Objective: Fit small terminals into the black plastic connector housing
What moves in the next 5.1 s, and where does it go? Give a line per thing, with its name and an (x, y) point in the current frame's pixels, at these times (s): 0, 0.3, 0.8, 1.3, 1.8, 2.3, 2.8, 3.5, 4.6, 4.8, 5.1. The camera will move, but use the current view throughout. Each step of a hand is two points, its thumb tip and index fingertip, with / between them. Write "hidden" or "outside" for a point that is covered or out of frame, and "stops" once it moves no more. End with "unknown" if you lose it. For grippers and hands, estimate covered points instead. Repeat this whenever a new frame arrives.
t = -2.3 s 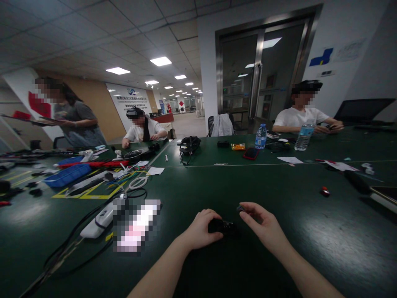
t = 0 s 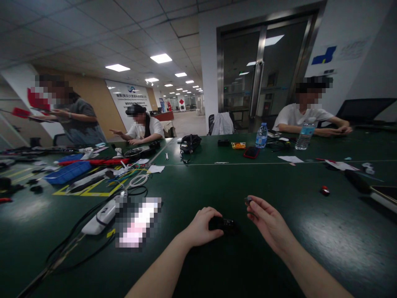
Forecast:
small dark terminal: (247, 201) (243, 203) (235, 212) (227, 224) (228, 228) (229, 228) (227, 222) (228, 221) stops
left hand: (221, 235)/(223, 219) (222, 236)/(223, 220) (222, 235)/(223, 220) (223, 236)/(223, 220) (222, 236)/(222, 220) (222, 235)/(223, 219) (220, 229)/(222, 212) (220, 229)/(222, 210) (225, 230)/(223, 209) (226, 230)/(223, 212) (227, 232)/(224, 213)
right hand: (251, 202)/(249, 197) (245, 208)/(244, 199) (236, 216)/(234, 208) (231, 231)/(225, 223) (230, 236)/(224, 231) (232, 238)/(224, 226) (234, 231)/(229, 214) (235, 229)/(230, 211) (235, 225)/(229, 211) (234, 225)/(229, 211) (233, 226)/(227, 213)

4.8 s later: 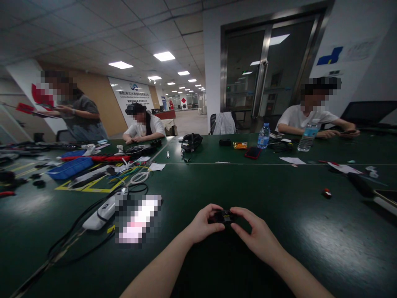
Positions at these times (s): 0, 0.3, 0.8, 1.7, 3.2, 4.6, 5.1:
small dark terminal: (227, 217) (227, 218) (229, 223) (229, 223) (232, 219) (258, 200) (262, 197)
right hand: (234, 224)/(229, 210) (233, 226)/(227, 213) (232, 229)/(227, 220) (232, 231)/(228, 222) (233, 225)/(230, 217) (262, 200)/(256, 194) (266, 196)/(261, 191)

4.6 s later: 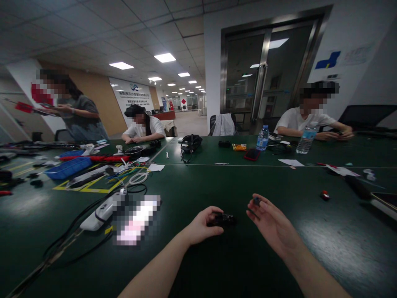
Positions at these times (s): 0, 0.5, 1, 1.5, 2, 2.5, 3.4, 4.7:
black plastic connector housing: (223, 220) (222, 220) (222, 221) (222, 221) (222, 221) (223, 223) (226, 224) (226, 228)
small dark terminal: (257, 201) (261, 199) (263, 198) (252, 200) (234, 215) (228, 222) (229, 226) (228, 229)
right hand: (261, 201)/(255, 195) (265, 198)/(259, 193) (266, 198)/(262, 195) (253, 205)/(253, 197) (236, 220)/(234, 211) (230, 233)/(224, 224) (234, 235)/(226, 218) (234, 237)/(228, 222)

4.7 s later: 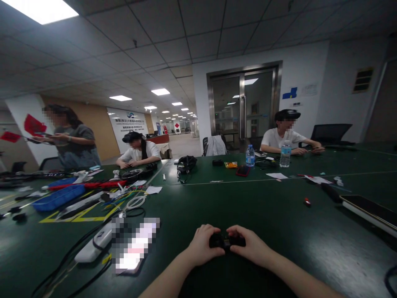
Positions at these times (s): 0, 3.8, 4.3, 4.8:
right hand: (233, 249)/(226, 235) (233, 251)/(227, 246) (232, 250)/(227, 245) (233, 251)/(226, 237)

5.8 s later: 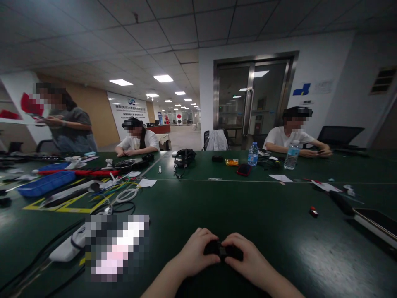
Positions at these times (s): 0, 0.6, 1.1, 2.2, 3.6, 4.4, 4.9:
small dark terminal: (223, 251) (223, 252) (224, 252) (234, 230) (246, 219) (246, 219) (242, 222)
right hand: (228, 260)/(221, 249) (226, 261)/(220, 250) (226, 259)/(220, 250) (236, 236)/(232, 227) (249, 224)/(246, 214) (249, 224)/(247, 215) (246, 225)/(244, 218)

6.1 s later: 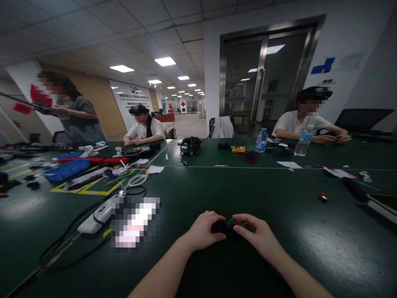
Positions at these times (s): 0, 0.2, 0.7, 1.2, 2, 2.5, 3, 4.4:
small dark terminal: (232, 222) (230, 224) (229, 230) stops
left hand: (225, 239)/(227, 221) (225, 239)/(227, 221) (225, 239)/(227, 221) (225, 239)/(227, 222) (225, 239)/(227, 222) (223, 236)/(222, 209) (223, 236)/(224, 218) (223, 235)/(226, 218)
right hand: (236, 227)/(232, 218) (234, 230)/(230, 221) (232, 237)/(226, 231) (233, 240)/(227, 228) (235, 239)/(228, 222) (234, 233)/(229, 219) (234, 234)/(228, 222) (234, 234)/(229, 226)

